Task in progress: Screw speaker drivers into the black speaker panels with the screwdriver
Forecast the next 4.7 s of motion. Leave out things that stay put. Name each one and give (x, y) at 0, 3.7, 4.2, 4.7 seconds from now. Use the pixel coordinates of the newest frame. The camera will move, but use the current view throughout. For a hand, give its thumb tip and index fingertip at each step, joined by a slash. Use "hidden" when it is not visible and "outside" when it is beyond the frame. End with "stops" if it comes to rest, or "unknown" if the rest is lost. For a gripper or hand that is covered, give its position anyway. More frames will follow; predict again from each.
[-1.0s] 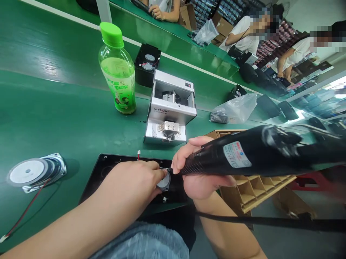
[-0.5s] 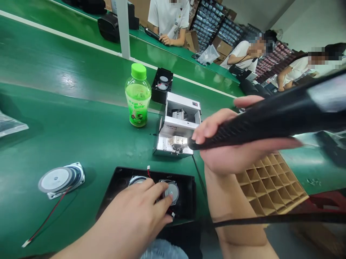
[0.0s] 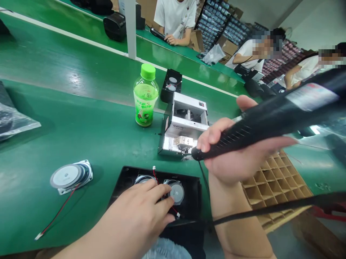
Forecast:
black electric screwdriver: (276, 117) (208, 174) (199, 171) (207, 172)
left hand: (169, 209)/(174, 203) (175, 226)/(179, 213) (176, 222)/(179, 210) (175, 221)/(180, 210)
right hand: (336, 126)/(243, 97) (211, 178)/(199, 146) (221, 185)/(179, 157) (208, 208)/(175, 162)

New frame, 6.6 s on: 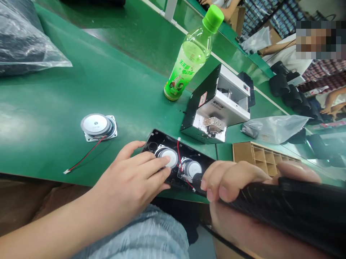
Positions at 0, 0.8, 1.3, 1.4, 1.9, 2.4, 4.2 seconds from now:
black electric screwdriver: (287, 209) (277, 230) hidden hidden outside outside (330, 115)
left hand: (166, 177)/(169, 174) (165, 180)/(168, 176) (165, 179)/(168, 175) (167, 181)/(169, 175) (164, 159)/(171, 154) (159, 164)/(164, 159) (159, 163)/(166, 158)
right hand: (274, 233)/(246, 173) (228, 211)/(216, 197) (212, 208)/(236, 199) (243, 223)/(257, 195) unknown

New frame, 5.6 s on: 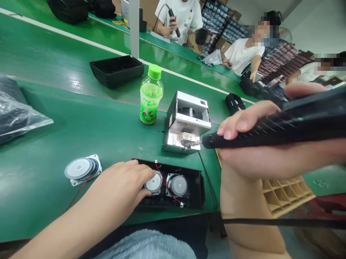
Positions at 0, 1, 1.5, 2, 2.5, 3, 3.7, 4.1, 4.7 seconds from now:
black electric screwdriver: hidden hidden hidden (204, 189) (200, 188) (197, 219) (238, 135) (254, 103) (222, 161)
left hand: (144, 187)/(151, 181) (147, 190)/(158, 178) (150, 192)/(157, 183) (151, 192)/(155, 186) (151, 192)/(156, 184) (152, 191)/(155, 186) (147, 190)/(157, 184) (156, 188)/(164, 182) (156, 205)/(143, 159)

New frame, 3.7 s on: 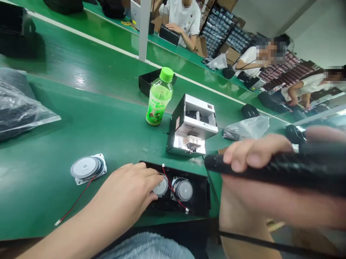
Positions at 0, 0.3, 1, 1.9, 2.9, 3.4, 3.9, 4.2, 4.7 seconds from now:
black electric screwdriver: (252, 143) (272, 107) (247, 167) (179, 150) (277, 141) (271, 112) (199, 202) (167, 198) (151, 202)
black speaker panel: (173, 189) (173, 189) (177, 189) (171, 189) (176, 188) (176, 186) (169, 188) (162, 188) (158, 189)
left hand: (152, 192)/(161, 186) (163, 190)/(170, 184) (160, 207)/(149, 159) (164, 212)/(150, 160) (159, 202)/(149, 159) (159, 204)/(149, 159) (163, 210)/(150, 159) (164, 212)/(151, 158) (164, 213)/(151, 158)

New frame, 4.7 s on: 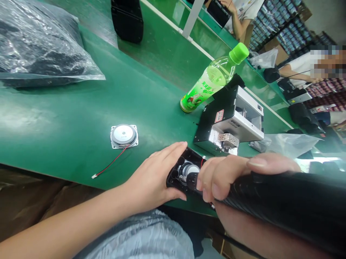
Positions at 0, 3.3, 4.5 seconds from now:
black speaker panel: (194, 175) (338, 36) (338, 36)
black speaker panel: hidden (136, 89) (152, 177)
silver speaker driver with red wire: (124, 135) (124, 135) (202, 179)
left hand: (183, 197)/(190, 142) (116, 92)/(120, 75) (111, 190)/(158, 157)
right hand: (290, 200)/(261, 170) (141, 214)/(140, 179) (206, 195)/(203, 166)

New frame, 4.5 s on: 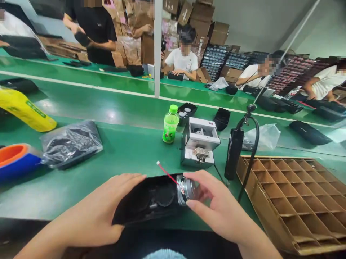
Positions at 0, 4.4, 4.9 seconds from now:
black speaker panel: (150, 199) (169, 196) (169, 196)
silver speaker driver with red wire: (187, 190) hidden (180, 196)
cardboard divider tray: (295, 201) outside outside
right hand: (189, 200)/(182, 178) (304, 241)/(316, 243) unknown

